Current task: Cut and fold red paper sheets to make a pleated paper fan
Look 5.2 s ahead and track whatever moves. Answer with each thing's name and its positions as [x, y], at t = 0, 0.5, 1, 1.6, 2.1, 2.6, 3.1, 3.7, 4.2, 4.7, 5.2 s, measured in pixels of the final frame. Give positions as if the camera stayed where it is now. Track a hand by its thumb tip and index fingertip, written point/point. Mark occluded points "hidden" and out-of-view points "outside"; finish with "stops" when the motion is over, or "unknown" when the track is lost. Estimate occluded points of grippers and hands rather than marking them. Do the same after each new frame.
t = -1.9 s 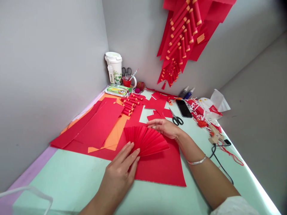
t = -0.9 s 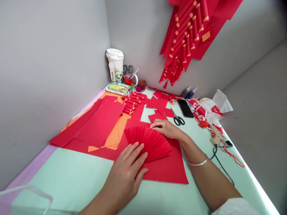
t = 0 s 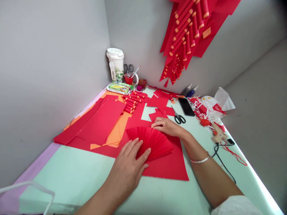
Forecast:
red pleated paper fan: [150, 141] [150, 139] [150, 139] [149, 139] [146, 137] [146, 136] [144, 136] [145, 135] [146, 136] [149, 138] [149, 138]
right hand: [153, 127]/[150, 130] [153, 128]/[150, 129] [153, 128]/[150, 129] [155, 124]/[151, 124] [154, 146]/[149, 139] [152, 147]/[148, 138] [152, 150]/[147, 139] [146, 169]/[147, 140] [155, 156]/[154, 134] [178, 137]/[176, 136] [171, 148]/[173, 145]

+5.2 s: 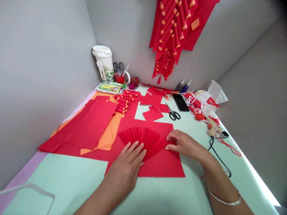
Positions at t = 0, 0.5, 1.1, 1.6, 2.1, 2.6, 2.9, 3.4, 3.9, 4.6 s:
left hand: [140, 161]/[148, 152] [139, 161]/[147, 151] [140, 161]/[147, 151] [141, 159]/[147, 150] [141, 158]/[147, 149] [141, 158]/[147, 149] [140, 158]/[147, 150] [140, 157]/[147, 149] [141, 156]/[147, 147] [142, 157]/[147, 146]
right hand: [166, 147]/[168, 143] [167, 146]/[168, 144] [167, 147]/[168, 143] [167, 147]/[169, 143] [167, 147]/[166, 140] [165, 145]/[163, 137] [165, 146]/[161, 136] [165, 145]/[161, 134] stops

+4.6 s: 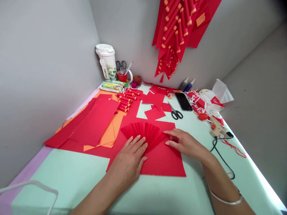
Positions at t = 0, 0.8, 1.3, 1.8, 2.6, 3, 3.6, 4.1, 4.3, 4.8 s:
red pleated paper fan: [143, 133] [144, 132] [144, 133] [144, 132] [144, 132] [144, 132] [140, 130] [138, 136] stops
large red paper sheet: [149, 152] [149, 152] [149, 152] [149, 152] [149, 152] [149, 152] [149, 152] [146, 150] [145, 149] [144, 151]
left hand: [143, 155]/[149, 145] [142, 155]/[148, 144] [142, 155]/[148, 144] [142, 152]/[148, 145] [143, 152]/[147, 144] [143, 151]/[148, 144] [138, 148]/[144, 141] [136, 159]/[137, 145] [130, 171]/[131, 154] [118, 165]/[128, 160]
right hand: [167, 142]/[163, 132] [167, 141]/[162, 132] [167, 141]/[162, 132] [167, 140]/[162, 132] [167, 139]/[163, 131] [172, 134]/[166, 130] [155, 165]/[156, 155] [149, 172]/[148, 171] [152, 170]/[149, 171] [148, 178]/[148, 172]

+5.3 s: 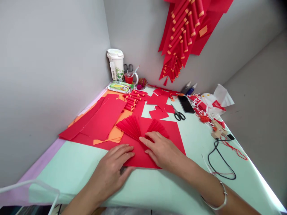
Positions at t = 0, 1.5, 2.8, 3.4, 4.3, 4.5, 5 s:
red pleated paper fan: [142, 131] [148, 129] [150, 128] [154, 129] [148, 130] stops
small red paper rectangle: [159, 113] [159, 113] [159, 113] [160, 113] [137, 161] [139, 161] [140, 159]
large red paper sheet: [146, 148] [154, 153] stops
left hand: [131, 165]/[135, 155] [139, 151]/[140, 138] [139, 138]/[149, 131] [153, 110]/[151, 107] [133, 147]/[128, 150] [133, 148]/[129, 151] [136, 159]/[136, 152]
right hand: [148, 149]/[141, 139] [150, 149]/[142, 144] [154, 149]/[141, 144] [154, 150]/[142, 143] [156, 148]/[142, 144] stops

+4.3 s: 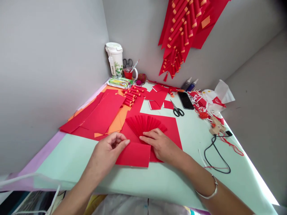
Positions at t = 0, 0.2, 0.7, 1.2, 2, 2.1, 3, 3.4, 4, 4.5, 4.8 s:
left hand: [129, 141]/[125, 143] [129, 142]/[126, 145] [132, 152]/[132, 145] [134, 161]/[138, 156] [137, 161]/[137, 157] [136, 161]/[137, 157] [135, 160]/[136, 157] [135, 160]/[136, 157] [135, 160]/[136, 156] [136, 160]/[139, 155] [136, 160]/[139, 155]

